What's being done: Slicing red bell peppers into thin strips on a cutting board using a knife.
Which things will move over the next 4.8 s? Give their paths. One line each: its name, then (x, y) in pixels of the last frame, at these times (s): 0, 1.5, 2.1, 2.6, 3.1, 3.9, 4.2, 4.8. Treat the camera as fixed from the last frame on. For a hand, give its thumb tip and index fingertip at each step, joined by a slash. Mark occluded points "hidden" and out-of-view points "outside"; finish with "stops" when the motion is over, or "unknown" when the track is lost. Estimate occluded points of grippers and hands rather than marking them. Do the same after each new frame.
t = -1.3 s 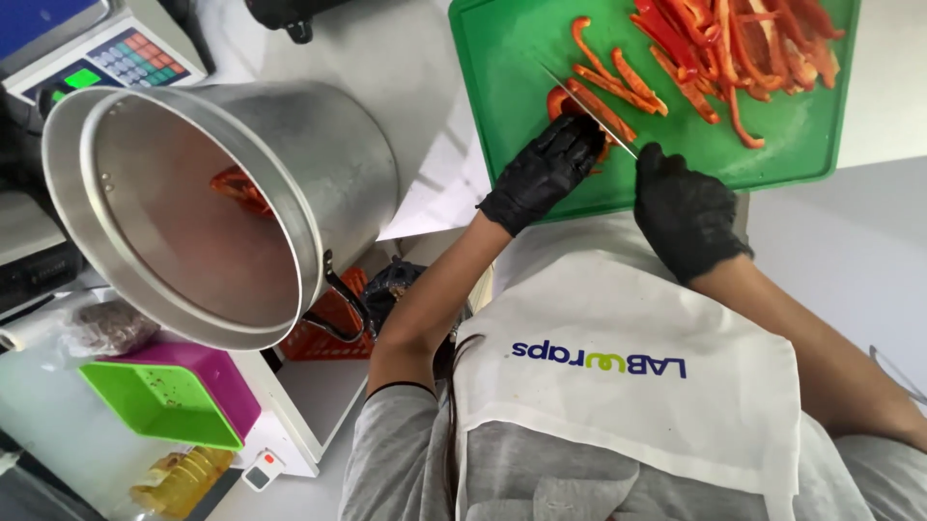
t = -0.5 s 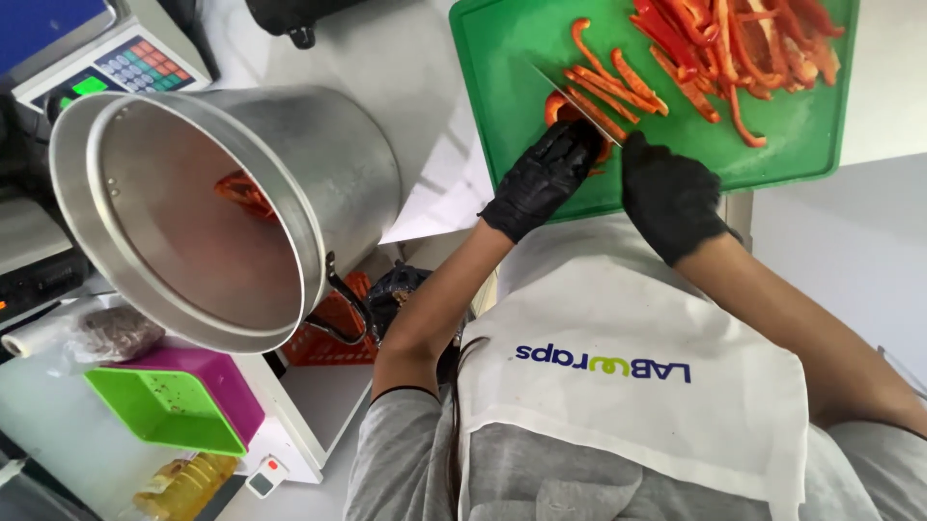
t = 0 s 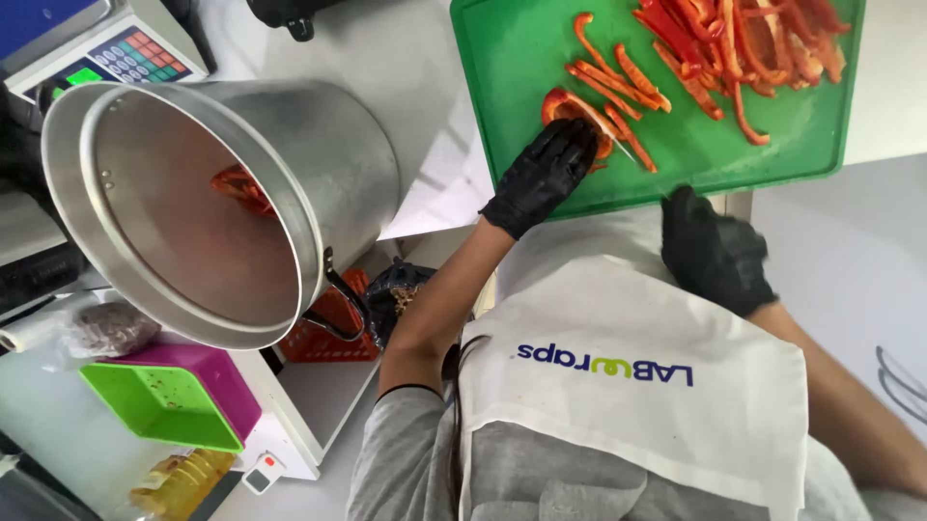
chef's knife with black handle: (643, 171) (619, 142) (642, 178) (618, 148) (646, 155) (626, 166) (572, 113) (615, 157)
right hand: (669, 211)/(683, 207) (643, 173)/(656, 162) (656, 215)/(676, 193) (635, 182)/(650, 177) (665, 210)/(683, 200) (648, 203)/(666, 198) (616, 173)/(626, 151) (637, 189)/(654, 174)

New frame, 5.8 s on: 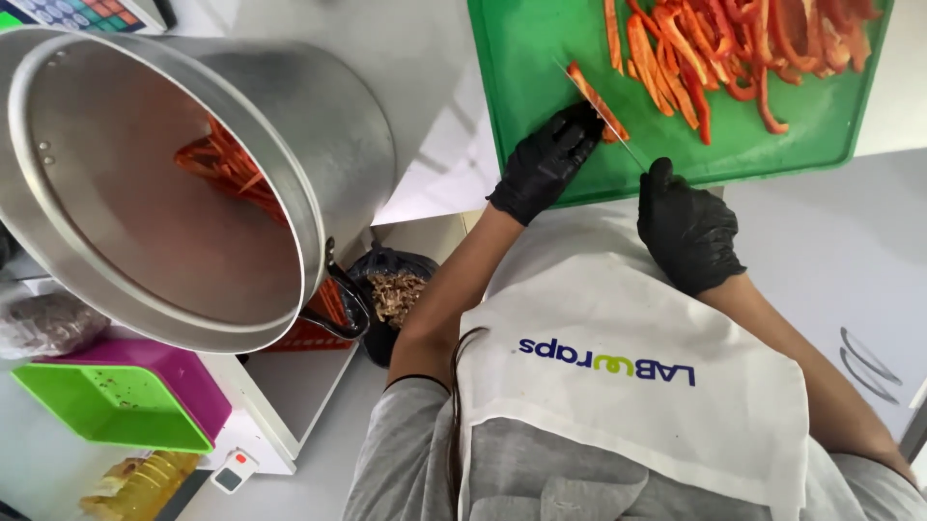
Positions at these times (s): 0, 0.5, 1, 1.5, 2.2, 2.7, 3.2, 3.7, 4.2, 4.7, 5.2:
chef's knife with black handle: (624, 143) (649, 181) (771, 107) outside outside (901, 37) (696, 71) (677, 43) (682, 98) (666, 69) (679, 108)
red bell pepper piece: hidden hidden hidden hidden outside outside (648, 46) (648, 31) (634, 44) (629, 38) (630, 38)
pile of red pepper strips: (753, 41) (753, 41) (764, 38) outside outside outside stops
left hand: (588, 139)/(599, 115) (591, 145)/(601, 124) (634, 99)/(661, 70) outside outside outside (627, 97)/(639, 73) (624, 85)/(649, 57) (611, 91)/(633, 63) stops
right hand: (648, 185)/(666, 171) (661, 210)/(682, 187) (750, 168)/(765, 170) outside (842, 19)/outside (876, 118)/(860, 96) (720, 124)/(728, 108) (710, 122)/(717, 96) (691, 134)/(706, 112) (683, 123)/(700, 106) (683, 149)/(704, 118)

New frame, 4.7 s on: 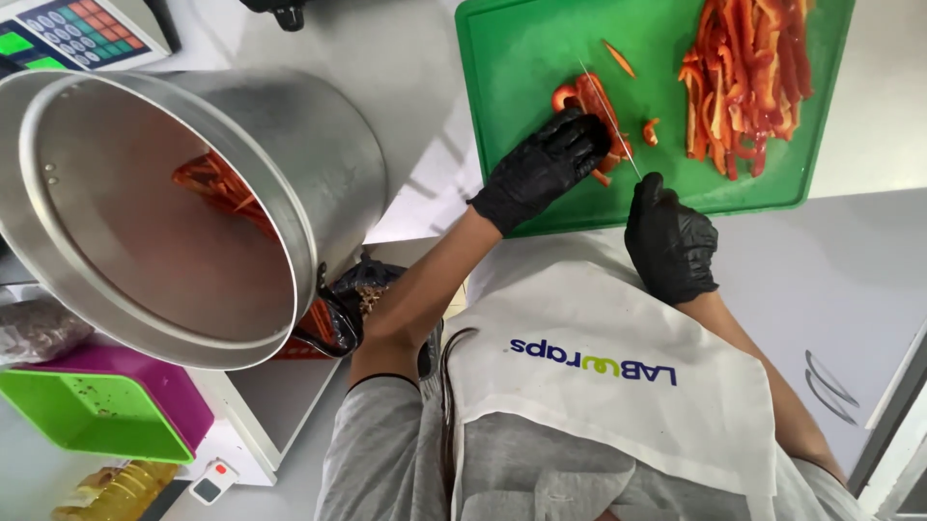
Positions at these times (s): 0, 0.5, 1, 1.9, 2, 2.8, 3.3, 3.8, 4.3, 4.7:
chef's knife with black handle: (626, 149) (638, 178) (619, 117) (631, 138) (619, 149) (648, 129) (599, 131) (626, 140) (601, 138) (630, 139)
red bell pepper piece: (594, 124) (595, 124) (598, 126) (587, 129) (586, 127) (584, 136) (580, 135) (577, 135) (575, 145) (577, 144)
left hand: (579, 162)/(604, 138) (580, 166)/(602, 139) (583, 173)/(603, 145) (576, 172)/(601, 141) (577, 171)/(600, 140) (573, 175)/(594, 149) (574, 175)/(593, 152) (573, 174)/(589, 149) (573, 179)/(588, 156) (568, 179)/(591, 158)
right hand: (641, 197)/(655, 183) (641, 215)/(660, 189) (632, 170)/(650, 138) (644, 183)/(660, 155) (635, 196)/(650, 175) (650, 187)/(668, 165) (623, 183)/(636, 163) (643, 192)/(660, 166) (624, 188)/(637, 167) (641, 193)/(659, 168)

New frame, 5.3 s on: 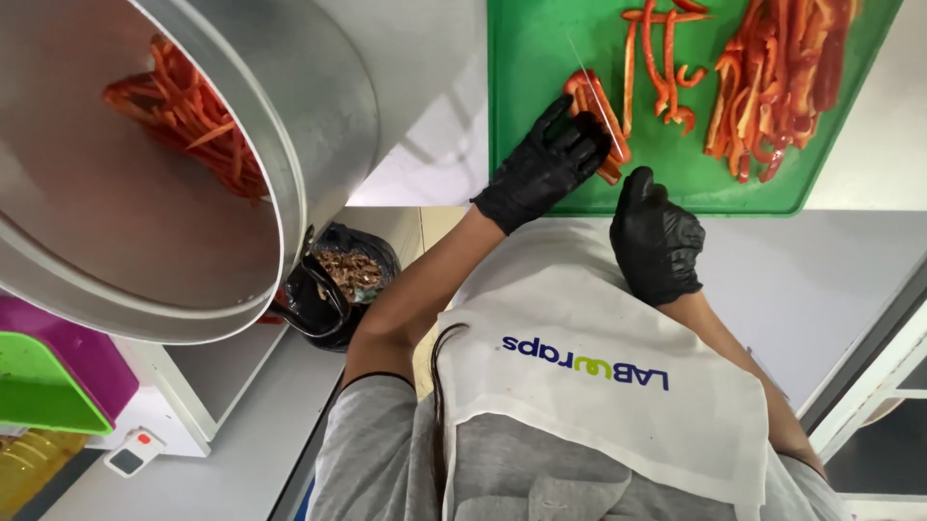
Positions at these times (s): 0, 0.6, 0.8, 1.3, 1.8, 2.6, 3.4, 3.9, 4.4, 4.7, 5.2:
chef's knife with black handle: (614, 139) (640, 168) (652, 112) (616, 134) (640, 165) (628, 170) (616, 165) (641, 148) (626, 140) (631, 133) (634, 169)
red bell pepper piece: (597, 122) (599, 127) (595, 124) (594, 124) (595, 125) (587, 130) (585, 131) (575, 121) (576, 119) (581, 120) (578, 131)
left hand: (584, 160)/(604, 138) (579, 161)/(609, 139) (575, 161)/(607, 138) (575, 162)/(602, 141) (573, 161)/(600, 139) (570, 161)/(589, 134) (574, 160)/(596, 139) (569, 159)/(602, 134) (570, 156)/(606, 127) (569, 158)/(610, 130) (569, 170)/(612, 138)
right hand: (636, 197)/(643, 191) (646, 213)/(669, 186) (652, 179)/(676, 154) (638, 190)/(647, 167) (645, 220)/(667, 199) (650, 219)/(667, 188) (630, 217)/(651, 184) (649, 196)/(665, 177) (653, 195)/(660, 176) (648, 177)/(659, 165) (643, 207)/(657, 184)

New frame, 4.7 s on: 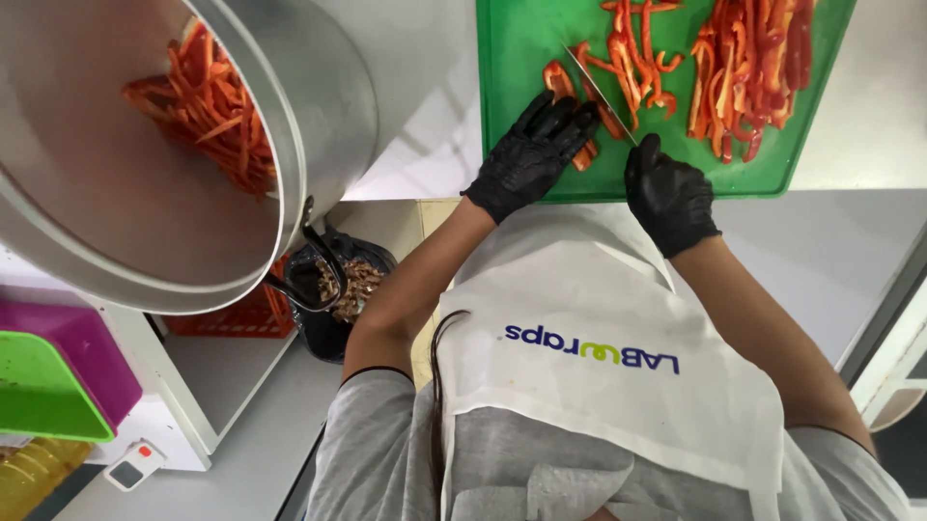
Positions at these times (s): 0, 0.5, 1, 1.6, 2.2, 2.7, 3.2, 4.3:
chef's knife with black handle: (618, 122) (625, 158) (644, 114) (754, 171) (615, 169) (694, 168) (681, 187) (674, 209)
red bell pepper piece: (571, 113) (569, 124) (562, 129) (605, 105) (584, 118) (557, 92) stops
left hand: (560, 147)/(597, 117) (560, 160)/(599, 126) (561, 166)/(603, 134) (595, 150)/(631, 123) (585, 155)/(598, 128) (645, 128)/(668, 103) (650, 124)/(675, 105) (646, 121)/(671, 106)
right hand: (637, 163)/(648, 152) (636, 194)/(649, 172) (656, 154)/(665, 142) (702, 230)/(722, 186) (621, 221)/(639, 200) (686, 225)/(699, 213) (679, 239)/(686, 233) (680, 260)/(691, 270)

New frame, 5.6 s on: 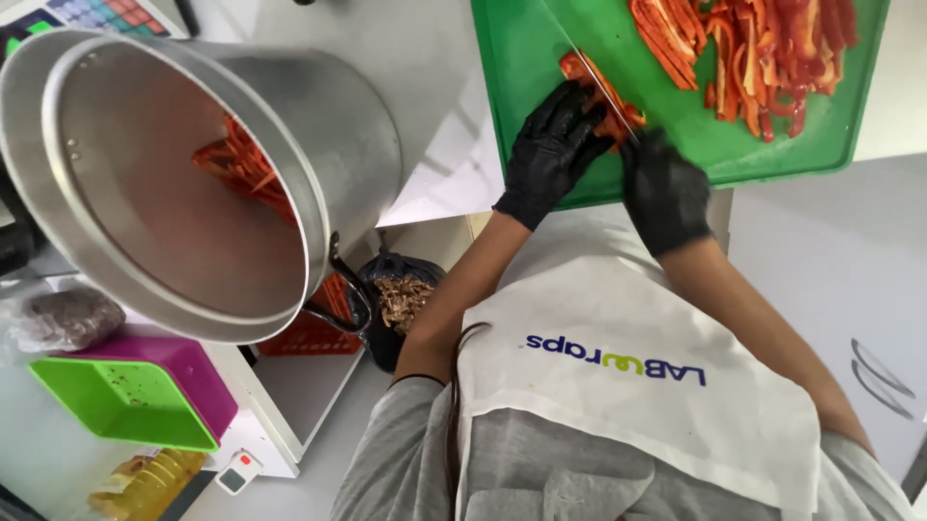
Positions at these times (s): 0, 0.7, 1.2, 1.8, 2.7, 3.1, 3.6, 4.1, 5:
chef's knife with black handle: (611, 104) (638, 153) (660, 188) (626, 135) (606, 102) (666, 173) (642, 153) (611, 137) (625, 126)
right hand: (634, 156)/(648, 155) (649, 199)/(673, 204) (668, 222)/(690, 227) (640, 179)/(665, 181) (623, 136)/(647, 143) (678, 220)/(710, 211) (660, 191)/(689, 184) (624, 184)/(652, 183) (629, 170)/(658, 166)

